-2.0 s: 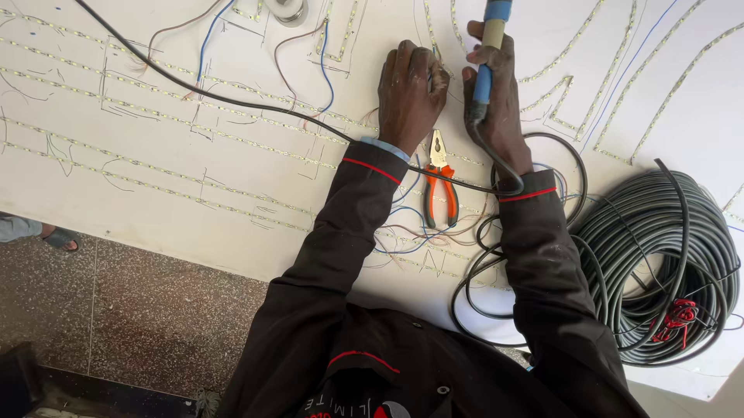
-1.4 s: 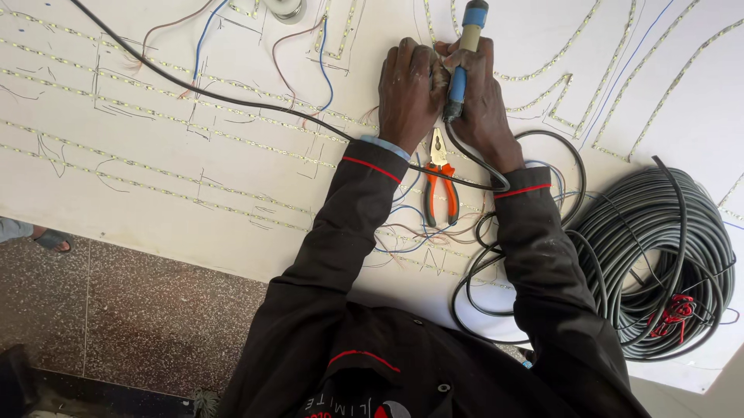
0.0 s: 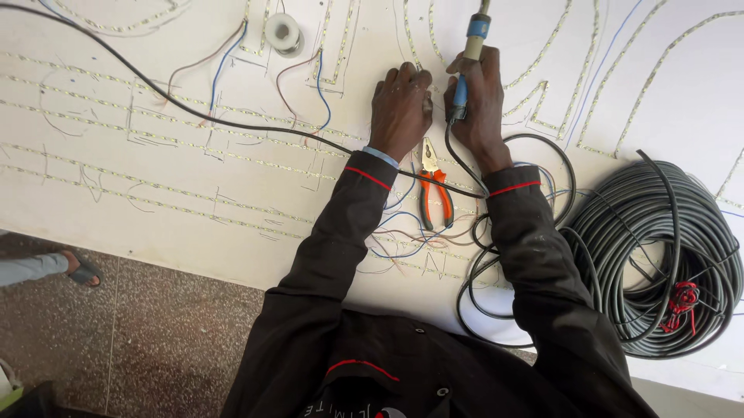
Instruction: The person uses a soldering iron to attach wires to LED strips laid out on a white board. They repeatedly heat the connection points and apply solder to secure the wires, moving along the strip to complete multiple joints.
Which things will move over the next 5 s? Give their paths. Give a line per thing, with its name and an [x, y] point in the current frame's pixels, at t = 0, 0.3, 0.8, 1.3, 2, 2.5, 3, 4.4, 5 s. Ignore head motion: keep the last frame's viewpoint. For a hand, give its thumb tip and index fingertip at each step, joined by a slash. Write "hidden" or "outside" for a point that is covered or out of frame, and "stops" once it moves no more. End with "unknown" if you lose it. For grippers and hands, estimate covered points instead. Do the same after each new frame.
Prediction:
blue-handled soldering iron: [474, 46] [489, 41] [523, 138] [514, 205] [577, 262] [658, 269] [527, 237] [449, 184] [529, 166]
spool of solder wire: [282, 33] [282, 33] [282, 33] [282, 33] [282, 33] [282, 33] [282, 33] [282, 33] [303, 34]
short blue wire: [405, 192] [405, 192] [405, 192] [405, 192] [405, 192] [390, 199] [374, 225] [414, 151] [478, 136]
short brown wire: hidden hidden hidden hidden hidden hidden hidden [405, 178] [470, 165]
left hand: [423, 92]/[425, 83] [430, 119]/[428, 97] [412, 138]/[416, 119] [386, 168]/[396, 157] [387, 171]/[393, 170] [376, 242]/[390, 211] [406, 221]/[409, 223] [400, 178]/[407, 160] [314, 47]/[300, 3]
right hand: [459, 78]/[455, 67] [453, 80]/[460, 72] [490, 163]/[501, 155] [476, 214]/[483, 204] [536, 282]/[544, 244] [644, 239]/[647, 229] [503, 239]/[509, 241] [400, 195]/[418, 203] [461, 170]/[485, 177]

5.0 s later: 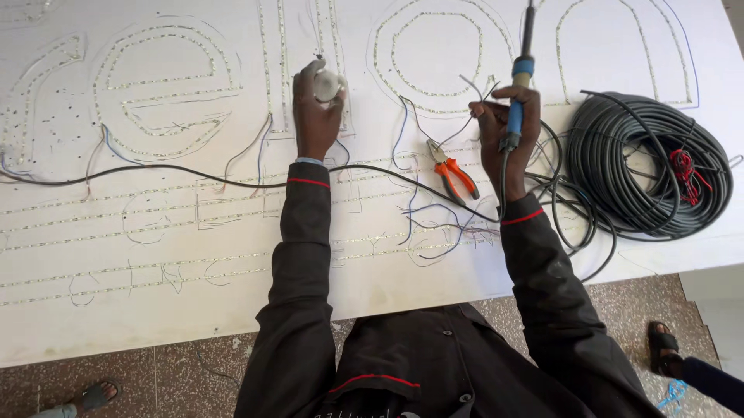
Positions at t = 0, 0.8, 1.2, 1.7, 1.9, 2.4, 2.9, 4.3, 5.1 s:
blue-handled soldering iron: [522, 72] [681, 38] [695, 15] [658, 37] [697, 21] [683, 52] [687, 50] outside [649, 52]
spool of solder wire: [327, 87] [514, 88] [540, 76] [540, 76] [534, 78] [520, 82] [530, 61] [560, 48] [547, 61]
short blue wire: [474, 95] [666, 61] [683, 68] [623, 46] [578, 49] [565, 47] hidden [576, 42] [576, 42]
short brown wire: [484, 94] [686, 51] [736, 24] [654, 43] [591, 45] [570, 48] hidden [539, 60] [539, 60]
left hand: [336, 94]/[321, 67] [507, 87]/[517, 78] [631, 65]/[626, 63] [569, 69]/[579, 73] [532, 70]/[536, 77] [523, 77]/[518, 85] [525, 48]/[523, 42] [556, 52]/[566, 52] [545, 59]/[541, 66]
right hand: [479, 102]/[497, 97] [630, 69]/[653, 63] [640, 58]/[672, 46] [623, 76]/[640, 66] [640, 62]/[669, 48] [625, 88]/[653, 72] [634, 79]/[658, 69] [712, 17]/outside [660, 54]/[652, 56]

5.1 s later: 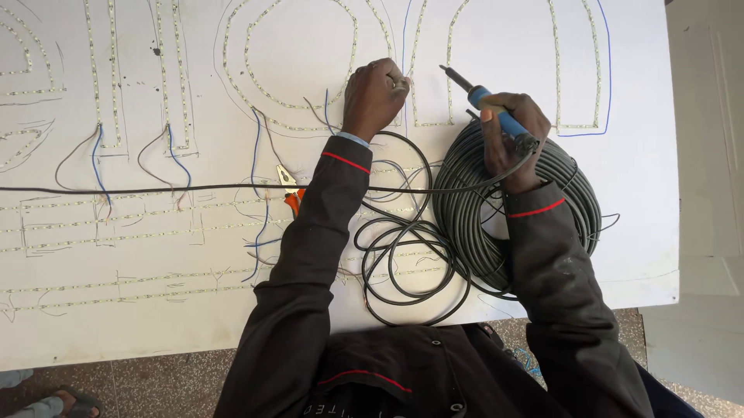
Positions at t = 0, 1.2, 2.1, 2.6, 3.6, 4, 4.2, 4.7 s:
blue-handled soldering iron: [482, 100] [476, 110] [465, 137] stops
spool of solder wire: [398, 86] [396, 120] hidden hidden hidden hidden hidden hidden
left hand: [401, 81]/[395, 89] [399, 115]/[404, 114] [404, 114]/[397, 116] stops
right hand: [489, 107]/[490, 102] [488, 114]/[488, 105] [476, 141]/[476, 133] stops

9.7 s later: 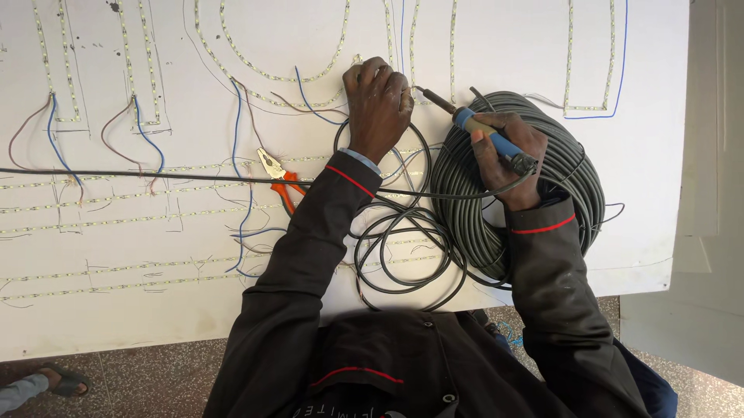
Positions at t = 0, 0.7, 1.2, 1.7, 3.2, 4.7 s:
blue-handled soldering iron: [466, 120] [467, 118] [469, 115] [473, 116] [479, 118] [493, 83]
short blue wire: [309, 106] [309, 106] [309, 106] [309, 106] [323, 82] [412, 105]
left hand: [401, 87]/[399, 92] [403, 87]/[400, 91] [403, 84]/[400, 89] [379, 92]/[392, 88] [315, 88]/[313, 93] [417, 92]/[412, 98]
right hand: [477, 131]/[480, 120] [475, 130]/[479, 120] [478, 130]/[483, 118] [485, 129]/[487, 116] [494, 125]/[495, 113] [511, 92]/[510, 80]

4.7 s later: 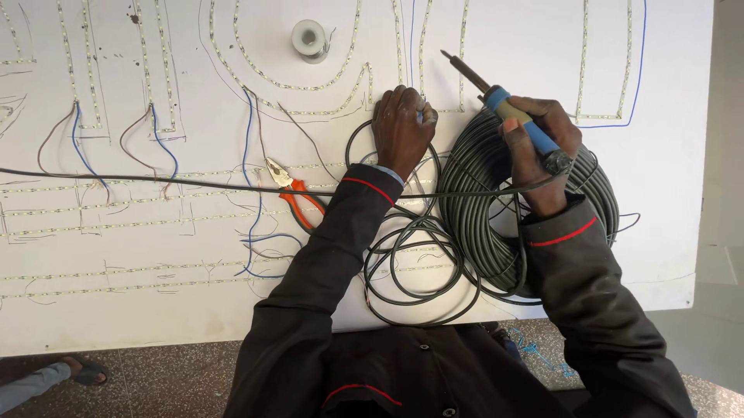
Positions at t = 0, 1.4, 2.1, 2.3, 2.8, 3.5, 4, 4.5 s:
blue-handled soldering iron: [499, 101] [488, 115] [487, 116] [487, 115] [486, 116] [489, 112] [494, 108] [495, 108]
short blue wire: [420, 117] [417, 110] [417, 110] [417, 110] [419, 110] [418, 110] [417, 164] [418, 163]
right hand: [517, 111]/[516, 97] [507, 121]/[503, 114] [505, 122]/[503, 115] [505, 123]/[503, 115] [506, 120]/[502, 114] [510, 117]/[504, 111] [516, 117]/[511, 110] [517, 118]/[513, 110]

